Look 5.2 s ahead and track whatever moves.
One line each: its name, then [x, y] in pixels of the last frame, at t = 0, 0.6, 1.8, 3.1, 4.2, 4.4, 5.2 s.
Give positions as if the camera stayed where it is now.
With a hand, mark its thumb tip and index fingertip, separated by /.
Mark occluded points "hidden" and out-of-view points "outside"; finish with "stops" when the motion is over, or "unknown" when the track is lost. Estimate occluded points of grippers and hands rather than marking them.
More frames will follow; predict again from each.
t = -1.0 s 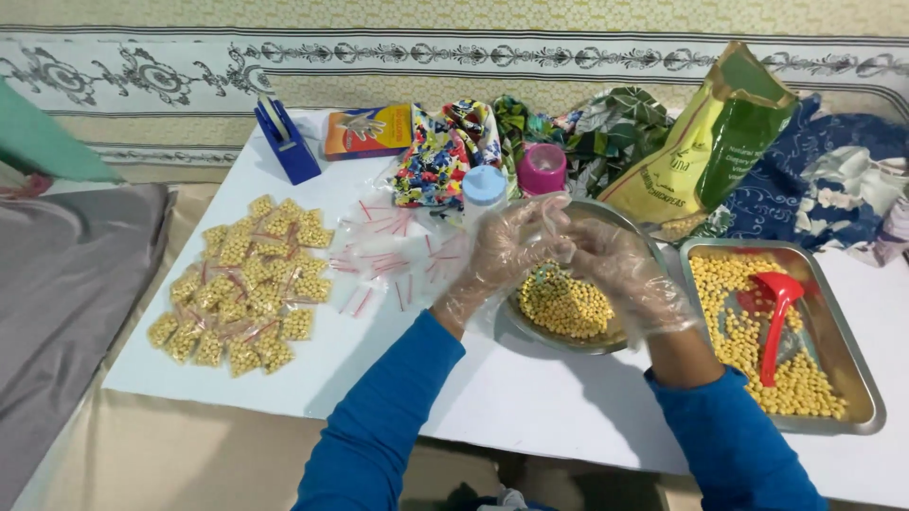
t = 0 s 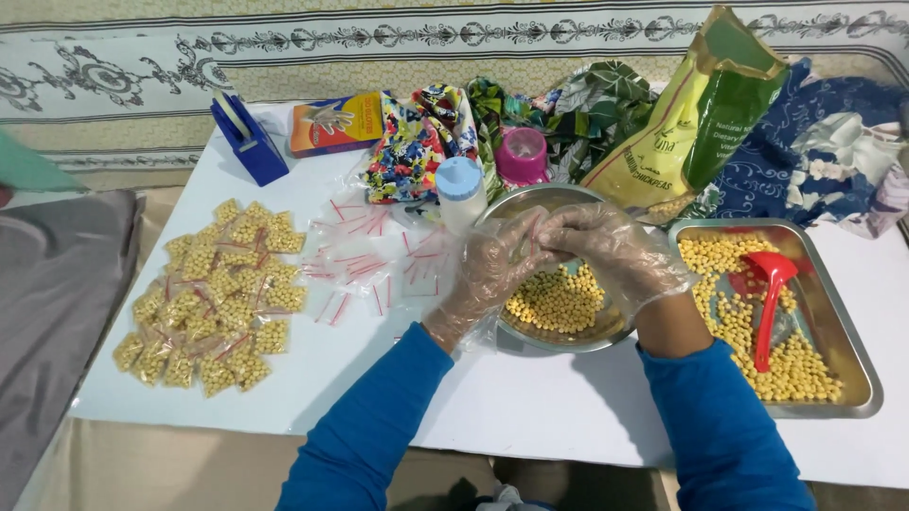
left hand: [544, 255]/[533, 209] [570, 288]/[553, 219] [559, 263]/[564, 232] [561, 251]/[546, 223] [567, 269]/[554, 243] [570, 268]/[555, 241] [555, 243]/[534, 216]
right hand: [541, 240]/[538, 237] [545, 250]/[552, 257] [546, 248]/[555, 258] [541, 311]/[538, 284] [555, 262]/[542, 250] [559, 258]/[538, 248] [563, 356]/[570, 274]

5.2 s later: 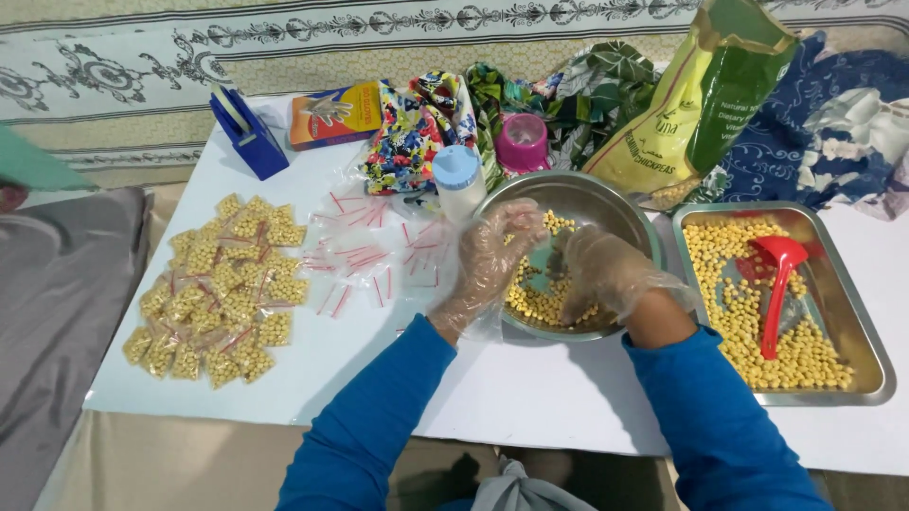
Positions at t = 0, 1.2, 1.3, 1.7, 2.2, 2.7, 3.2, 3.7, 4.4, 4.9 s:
small clear zip bag: [517, 238] [540, 238] [542, 237] [532, 230] [516, 232] [519, 234] [525, 239] [535, 228] [540, 234] [522, 241]
left hand: [551, 230]/[530, 204] [557, 249]/[550, 220] [562, 249]/[551, 219] [546, 238]/[543, 200] [537, 223]/[527, 199] [543, 228]/[531, 194] [546, 245]/[548, 211] [551, 242]/[545, 190] [553, 248]/[549, 221] [548, 239]/[541, 219]
right hand: [562, 344]/[569, 261] [544, 217]/[535, 232] [540, 214]/[534, 236] [530, 229]/[543, 232] [545, 265]/[551, 225] [560, 264]/[550, 260] [544, 231]/[529, 235] [538, 240]/[543, 241] [564, 229]/[562, 233] [531, 224]/[528, 217]

